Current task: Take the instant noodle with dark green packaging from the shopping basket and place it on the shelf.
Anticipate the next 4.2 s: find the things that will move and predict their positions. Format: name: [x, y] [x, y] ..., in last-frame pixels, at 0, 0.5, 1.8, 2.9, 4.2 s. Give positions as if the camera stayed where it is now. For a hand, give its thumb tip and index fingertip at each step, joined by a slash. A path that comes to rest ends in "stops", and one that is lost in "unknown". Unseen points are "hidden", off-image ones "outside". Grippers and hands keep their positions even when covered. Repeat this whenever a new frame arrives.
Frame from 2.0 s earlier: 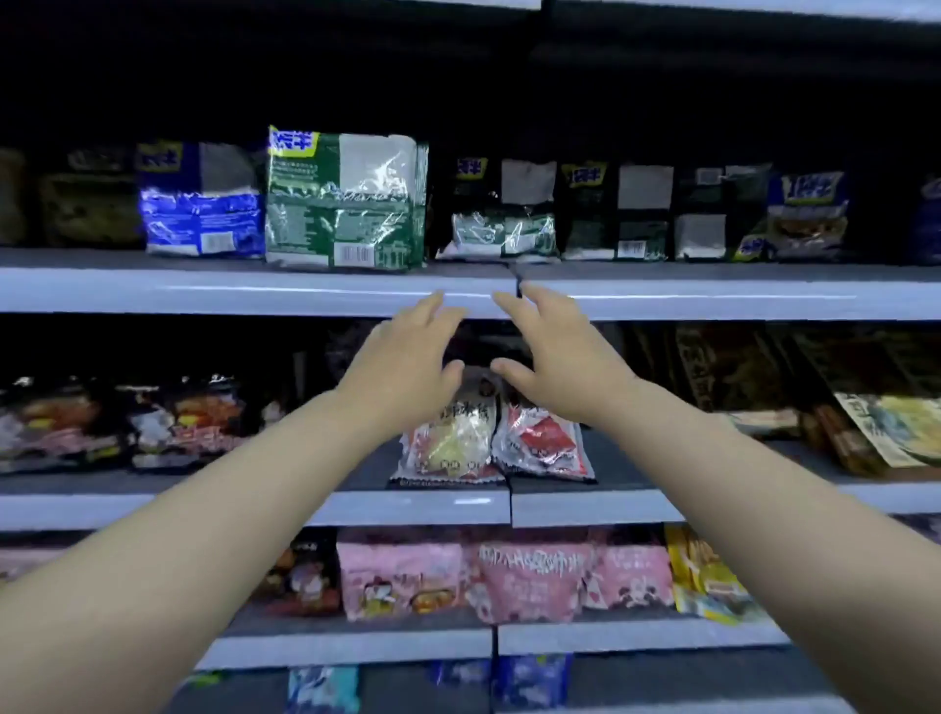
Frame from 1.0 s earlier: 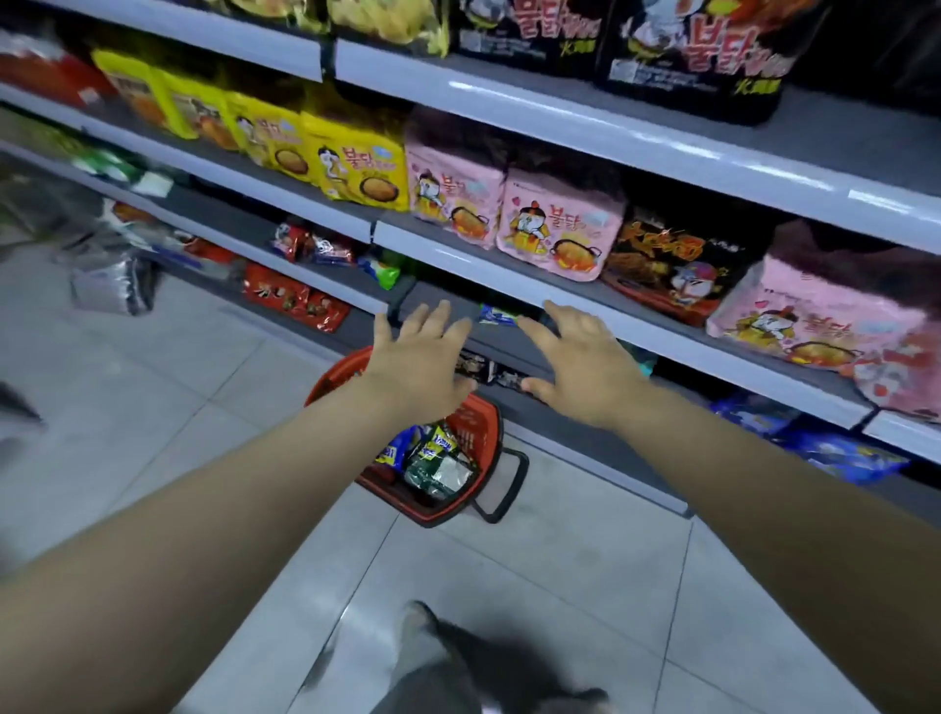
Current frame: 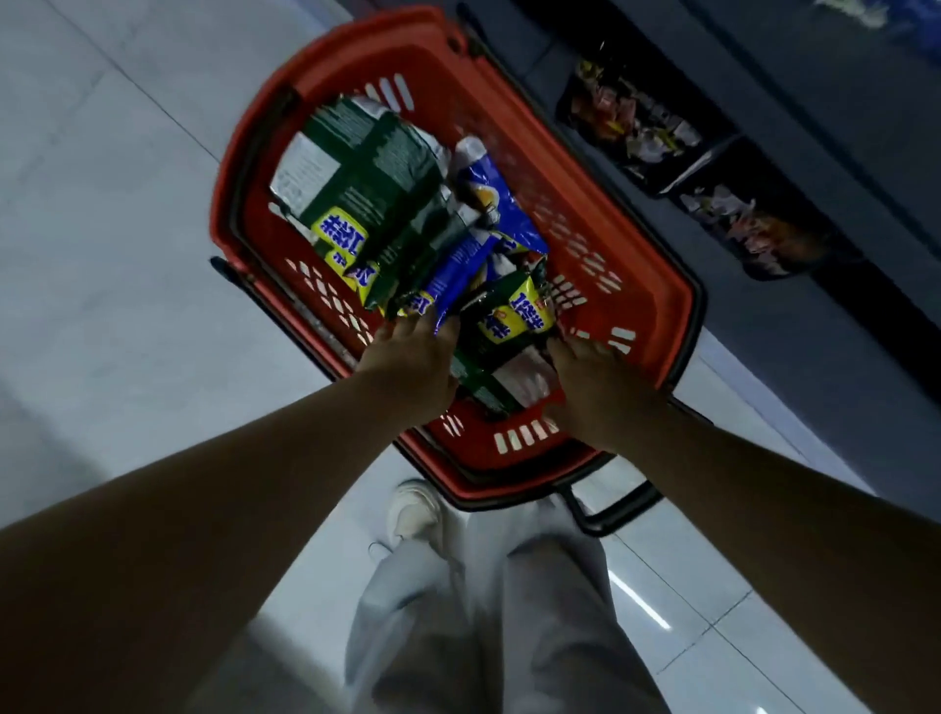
left hand: [457, 370]/[456, 300] [479, 351]/[466, 312] unknown
right hand: [536, 400]/[547, 334] [513, 390]/[524, 371] unknown

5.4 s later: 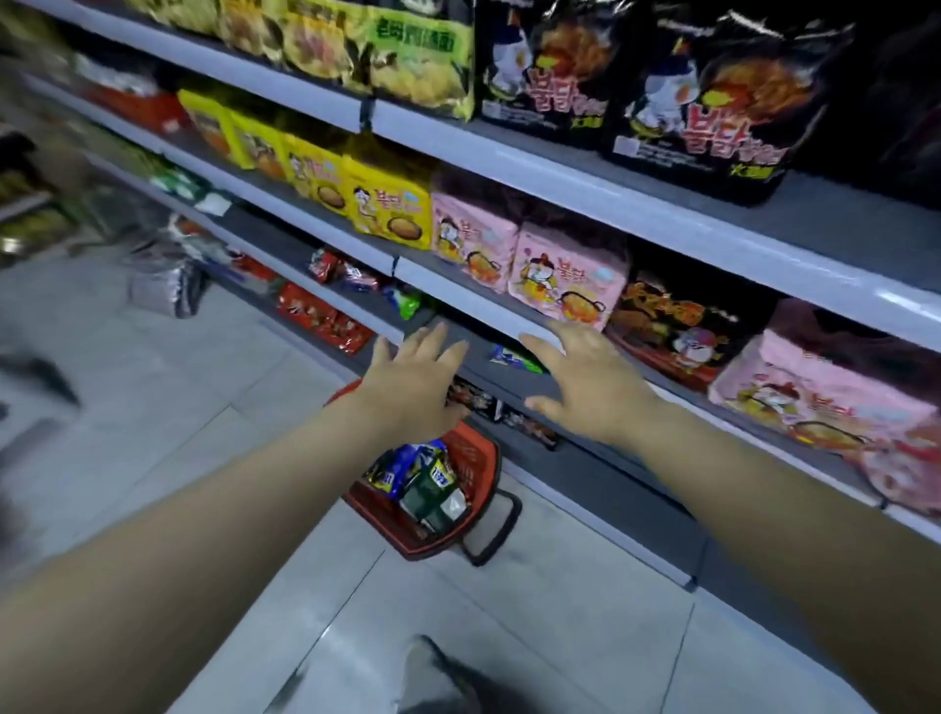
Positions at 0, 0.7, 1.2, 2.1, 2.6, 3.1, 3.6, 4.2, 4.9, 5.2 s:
dark green instant noodle pack: [435, 498] [435, 498] [435, 494] [422, 490] [405, 449] [485, 388] outside hidden hidden hidden
left hand: [468, 404]/[465, 332] [398, 458]/[397, 420] [416, 496]/[413, 464] [400, 467]/[398, 472] [375, 437]/[382, 428] [432, 368]/[441, 360] outside unknown
right hand: [522, 396]/[524, 326] [431, 471]/[431, 439] [436, 508]/[448, 493] [429, 491]/[438, 482] [417, 418]/[431, 426] [534, 360]/[528, 374] outside unknown

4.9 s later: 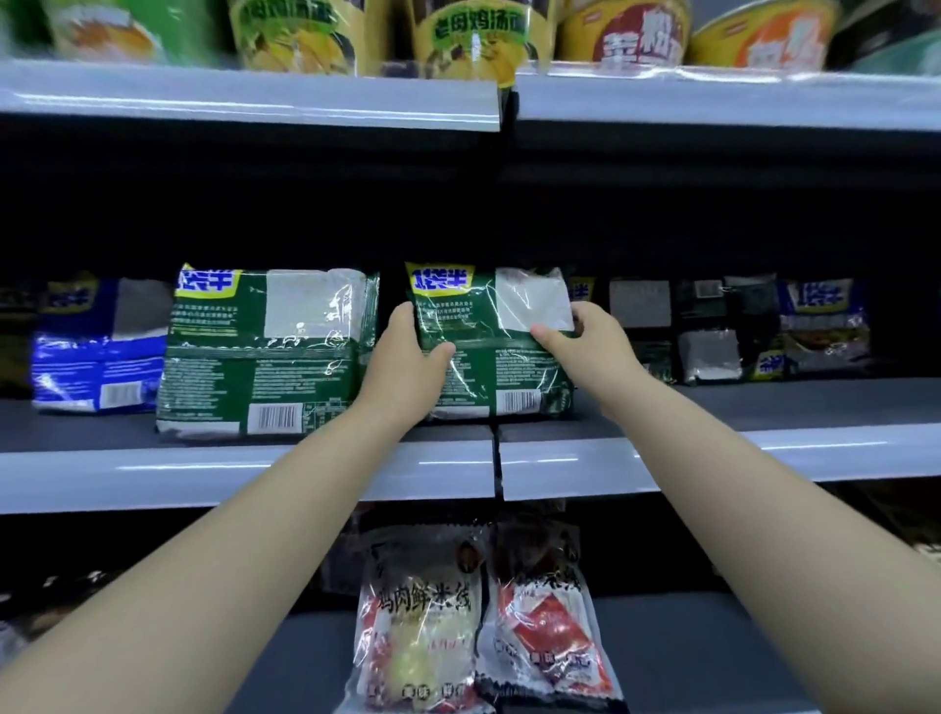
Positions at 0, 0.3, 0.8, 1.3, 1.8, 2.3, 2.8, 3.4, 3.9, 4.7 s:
left hand: [451, 339]/[421, 309] [459, 350]/[404, 286] [338, 637]/[332, 514] outside outside outside outside outside outside outside
right hand: [533, 322]/[544, 313] [533, 334]/[571, 302] [421, 601]/[419, 484] outside outside outside outside outside outside outside

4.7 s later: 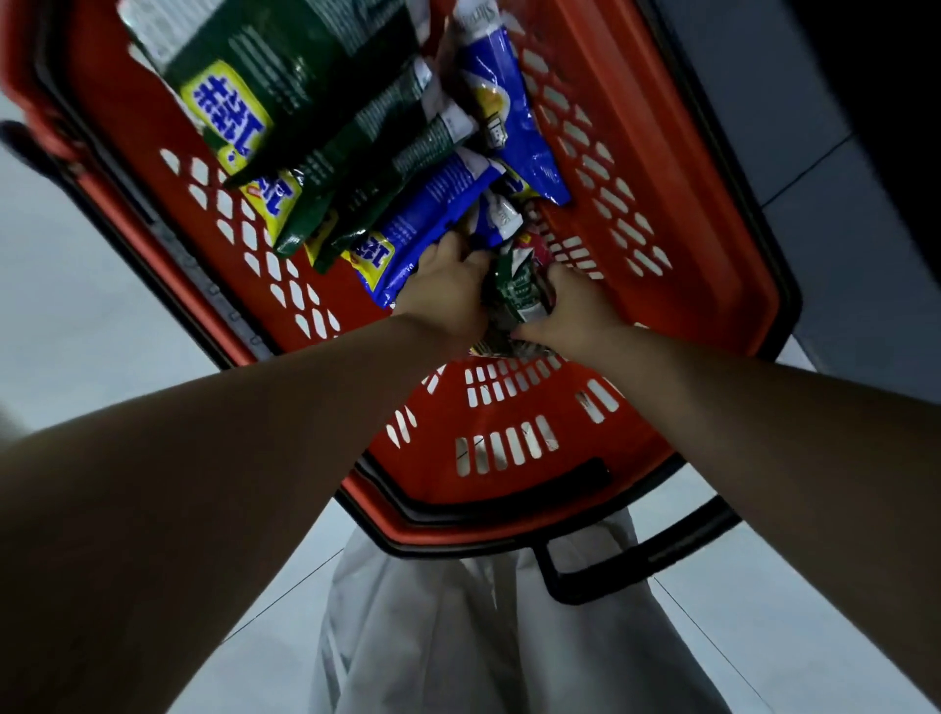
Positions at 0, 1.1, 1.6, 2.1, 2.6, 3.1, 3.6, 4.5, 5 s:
dark green instant noodle pack: [515, 294] outside hidden hidden hidden hidden hidden hidden hidden

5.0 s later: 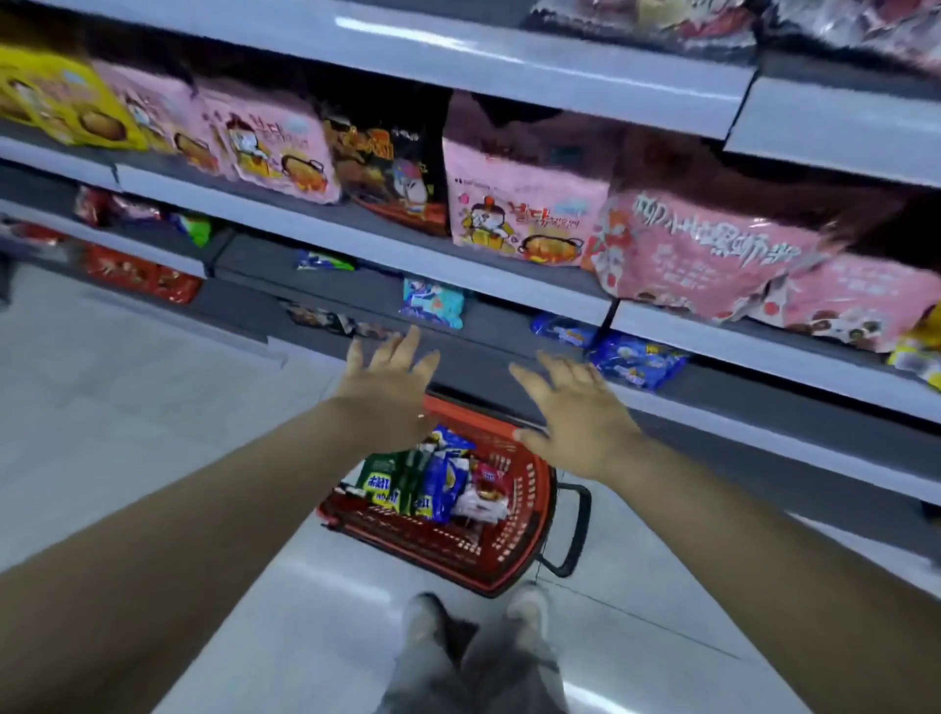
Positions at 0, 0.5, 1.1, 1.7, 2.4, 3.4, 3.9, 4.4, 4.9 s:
dark green instant noodle pack: [375, 476] [375, 476] [370, 454] [372, 456] [330, 325] hidden hidden hidden hidden
left hand: [439, 415]/[437, 343] [381, 480]/[382, 431] [354, 471]/[358, 455] [345, 447]/[354, 441] [289, 304]/[305, 286] unknown
right hand: [511, 426]/[511, 353] [426, 495]/[425, 448] [371, 459]/[388, 460] [380, 454]/[391, 453] [389, 324]/[421, 339] unknown

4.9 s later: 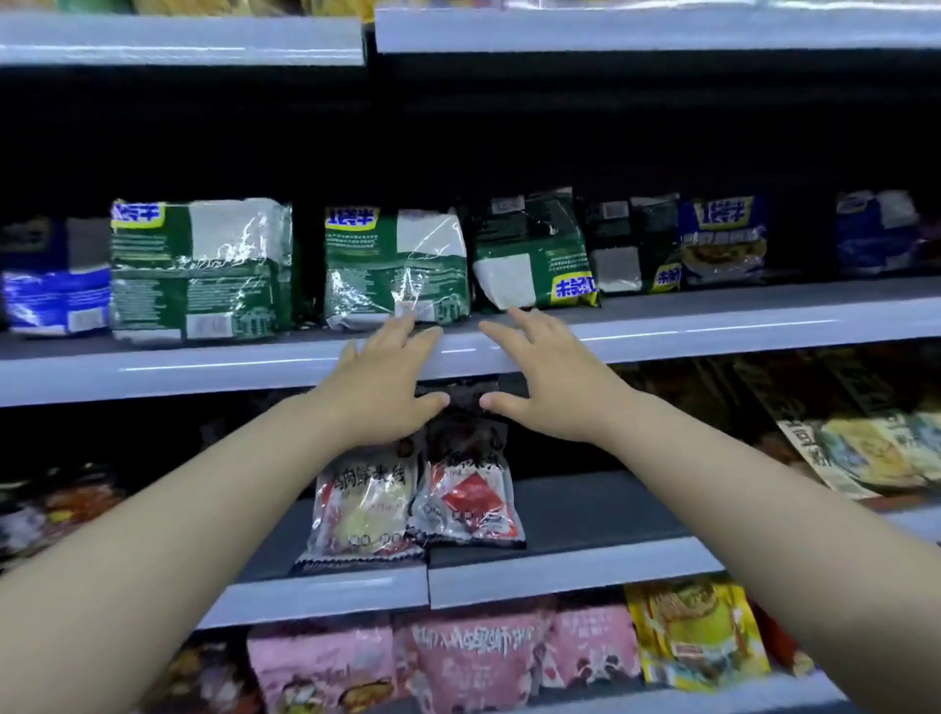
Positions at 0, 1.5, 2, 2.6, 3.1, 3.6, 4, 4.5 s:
dark green instant noodle pack: outside outside outside outside outside outside [402, 547] [562, 268]
left hand: [451, 392]/[440, 318] outside outside outside outside outside [335, 531]/[341, 542] [514, 286]/[498, 235]
right hand: [478, 396]/[482, 314] outside outside outside outside outside [444, 522]/[483, 543] [618, 246]/[630, 254]

